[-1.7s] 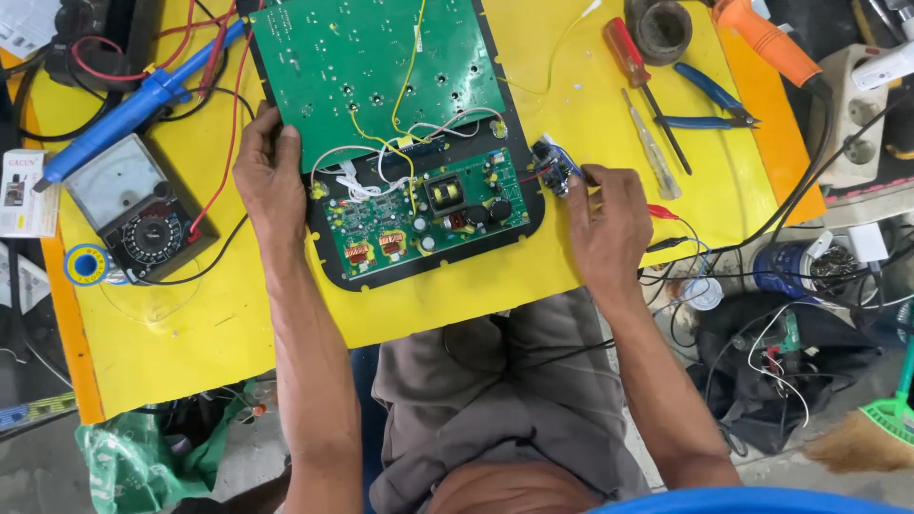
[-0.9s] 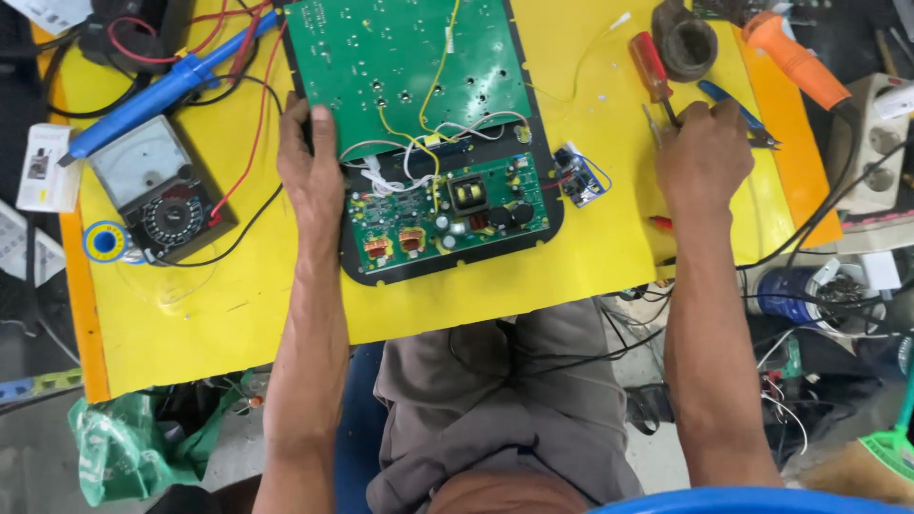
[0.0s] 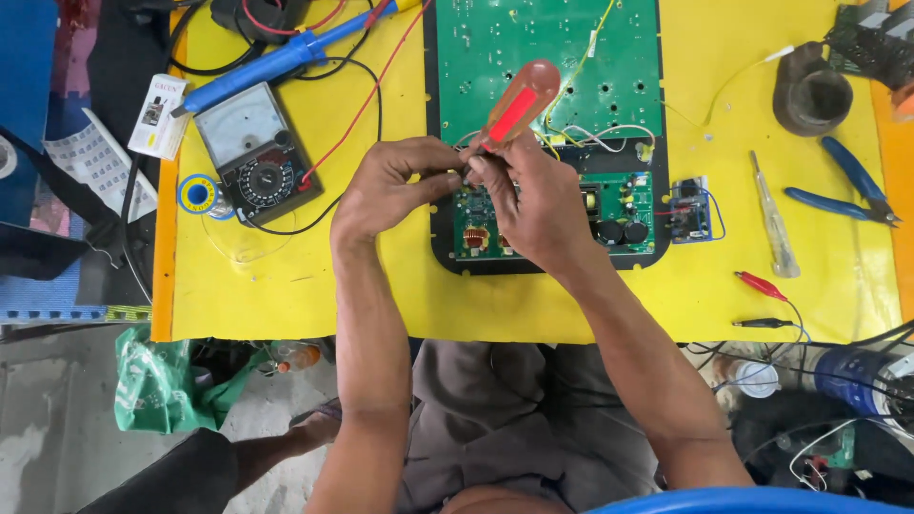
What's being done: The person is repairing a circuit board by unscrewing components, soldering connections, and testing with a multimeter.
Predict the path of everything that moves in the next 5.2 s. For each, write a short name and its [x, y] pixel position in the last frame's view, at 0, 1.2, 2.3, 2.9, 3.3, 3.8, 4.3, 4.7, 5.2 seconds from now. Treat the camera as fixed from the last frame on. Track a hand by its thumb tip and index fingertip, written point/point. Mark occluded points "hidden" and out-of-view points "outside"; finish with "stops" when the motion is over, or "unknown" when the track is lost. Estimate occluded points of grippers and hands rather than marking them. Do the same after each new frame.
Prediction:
red-handled screwdriver: [500, 126] [441, 145] [432, 165] [453, 157] stops
left hand: [459, 183]/[473, 161] [444, 184]/[436, 165] [471, 187]/[465, 166] [482, 184]/[477, 173] stops
right hand: [481, 158]/[477, 146] [412, 184]/[435, 119] [469, 203]/[501, 151] [705, 167]/[717, 164] [713, 159]/[725, 156] [706, 161]/[719, 167] stops

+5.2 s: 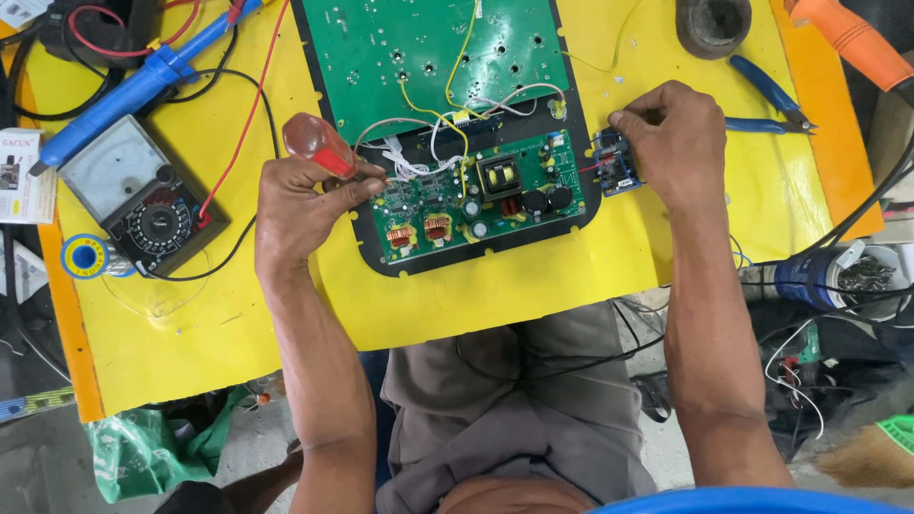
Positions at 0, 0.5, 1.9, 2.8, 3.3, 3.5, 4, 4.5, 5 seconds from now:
red-handled screwdriver: [334, 157] [337, 158] [299, 140] [305, 145] [633, 85] [709, 90] [418, 148] [400, 149] [325, 169]
left hand: [381, 185]/[374, 178] [382, 185]/[375, 177] [361, 188]/[346, 191] [363, 194]/[358, 192] [375, 192]/[372, 189] [375, 196]/[380, 177] [365, 194]/[374, 180] [362, 195]/[372, 183] [368, 196]/[359, 201]
right hand: [614, 113]/[630, 116] [615, 112]/[630, 115] [308, 164]/[313, 151] [335, 171]/[319, 147] [624, 143]/[631, 105] [715, 133]/[705, 117] [389, 180]/[392, 169] [376, 179]/[384, 166] [350, 190]/[339, 177]

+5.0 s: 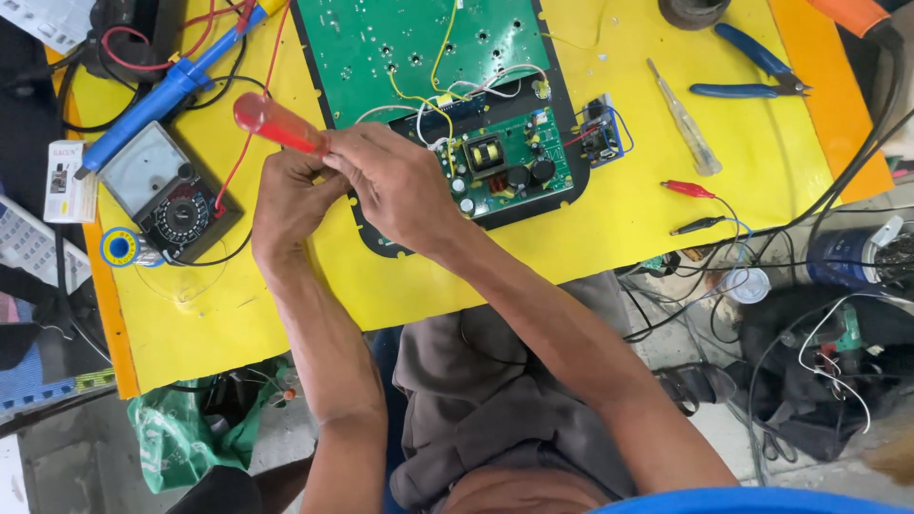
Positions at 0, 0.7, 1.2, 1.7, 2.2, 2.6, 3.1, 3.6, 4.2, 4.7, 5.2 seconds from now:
red-handled screwdriver: [306, 138] [284, 155] [275, 167] [293, 157] [296, 144] [300, 133] [296, 119] [663, 62] [622, 74] [593, 75] [593, 75]
small green circuit board with coils and capacitors: [478, 168] [478, 168] [478, 168] [478, 168] [478, 168] [478, 168] [478, 168] [478, 168] [478, 168] [465, 176] [461, 176]
left hand: [360, 176]/[352, 181] [357, 182]/[346, 189] [362, 185]/[354, 178] [364, 180]/[355, 180] [356, 182]/[351, 181] [360, 180]/[354, 176] [352, 180]/[347, 180] [365, 171]/[364, 170] [359, 170]/[367, 162] [356, 171]/[366, 164] [348, 167]/[358, 168]
right hand: [330, 158]/[319, 147] [324, 173]/[307, 130] [305, 176]/[306, 147] [319, 167]/[310, 149] [329, 170]/[315, 110] [326, 162]/[313, 115] [336, 170]/[309, 107] [647, 69]/[649, 84] [632, 109]/[622, 98] [564, 193]/[569, 177] [568, 187]/[574, 170]

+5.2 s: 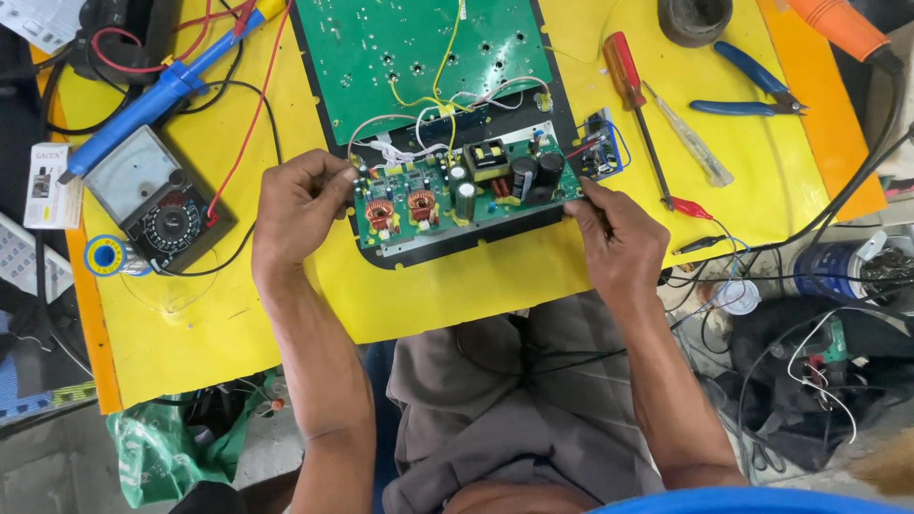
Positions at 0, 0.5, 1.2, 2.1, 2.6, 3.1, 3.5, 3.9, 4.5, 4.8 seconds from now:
small green circuit board with coils and capacitors: [466, 188] [457, 156] [457, 144] stops
left hand: [349, 176]/[359, 178] [334, 157]/[350, 177] [342, 158]/[357, 189] [351, 167]/[348, 203] [391, 151]/[346, 173] [379, 155]/[365, 146] stops
right hand: [574, 202]/[580, 185] [589, 137]/[584, 145] [570, 111]/[577, 129] [571, 102]/[581, 122] [570, 102]/[584, 116] [417, 240]/[437, 173] [417, 240]/[432, 176] [417, 244]/[439, 177] [417, 244]/[444, 179] [417, 237]/[445, 171]

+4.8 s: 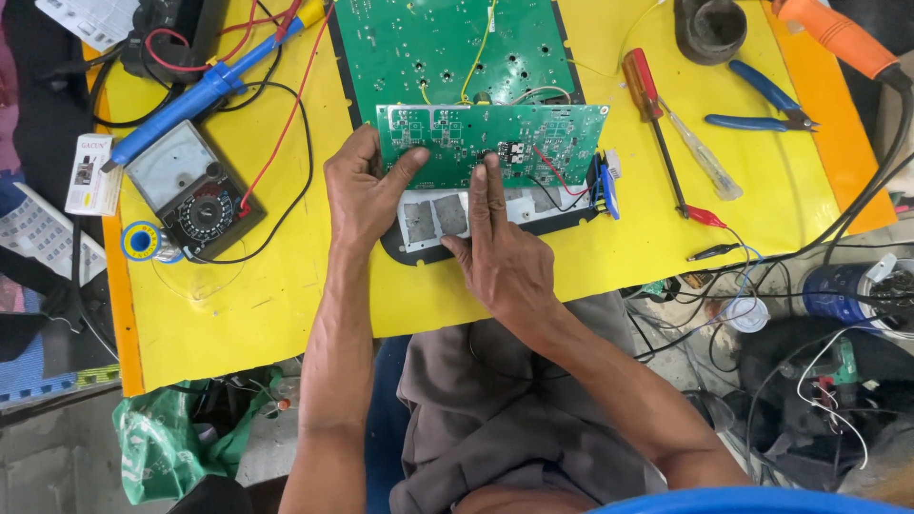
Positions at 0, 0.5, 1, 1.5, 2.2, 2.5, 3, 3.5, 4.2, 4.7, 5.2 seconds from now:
left hand: [411, 155]/[398, 150] [418, 150]/[408, 143] [417, 155]/[402, 148] [416, 153]/[403, 146] [427, 152]/[411, 144] [439, 141]/[420, 137] [444, 132]/[426, 137] [438, 124]/[417, 131] [440, 127]/[421, 132] [441, 132]/[423, 138] [443, 132]/[424, 140]
right hand: [445, 234]/[476, 171] [443, 232]/[476, 168] [453, 229]/[502, 164] [453, 227]/[502, 162] [458, 235]/[505, 169] [463, 279]/[462, 248] [467, 277]/[472, 263] [466, 279]/[473, 264] [471, 279]/[476, 265] stops

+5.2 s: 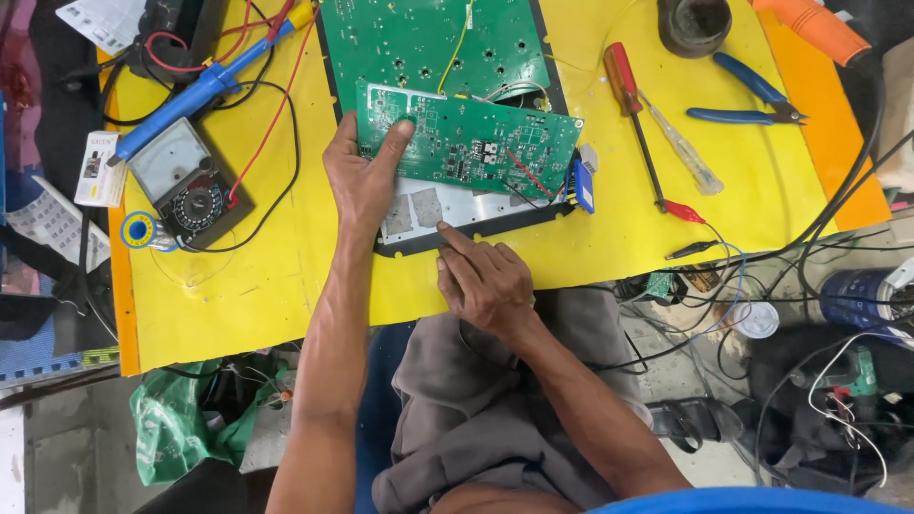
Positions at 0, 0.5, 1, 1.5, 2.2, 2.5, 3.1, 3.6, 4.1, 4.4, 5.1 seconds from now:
left hand: [407, 124]/[392, 132] [408, 122]/[392, 127] [415, 138]/[380, 121] [400, 129]/[384, 125] [411, 136]/[378, 127] [405, 130]/[383, 125] [392, 124]/[381, 124] [391, 123]/[379, 124] [380, 119]/[382, 129] stops
right hand: [437, 264]/[441, 253] [434, 263]/[441, 254] [437, 264]/[443, 253] [439, 263]/[443, 253] [435, 263]/[442, 253] [437, 263]/[441, 253] [407, 243]/[433, 179] [404, 237]/[430, 172] [407, 234]/[429, 173] [413, 241]/[422, 191] [423, 233]/[435, 179]

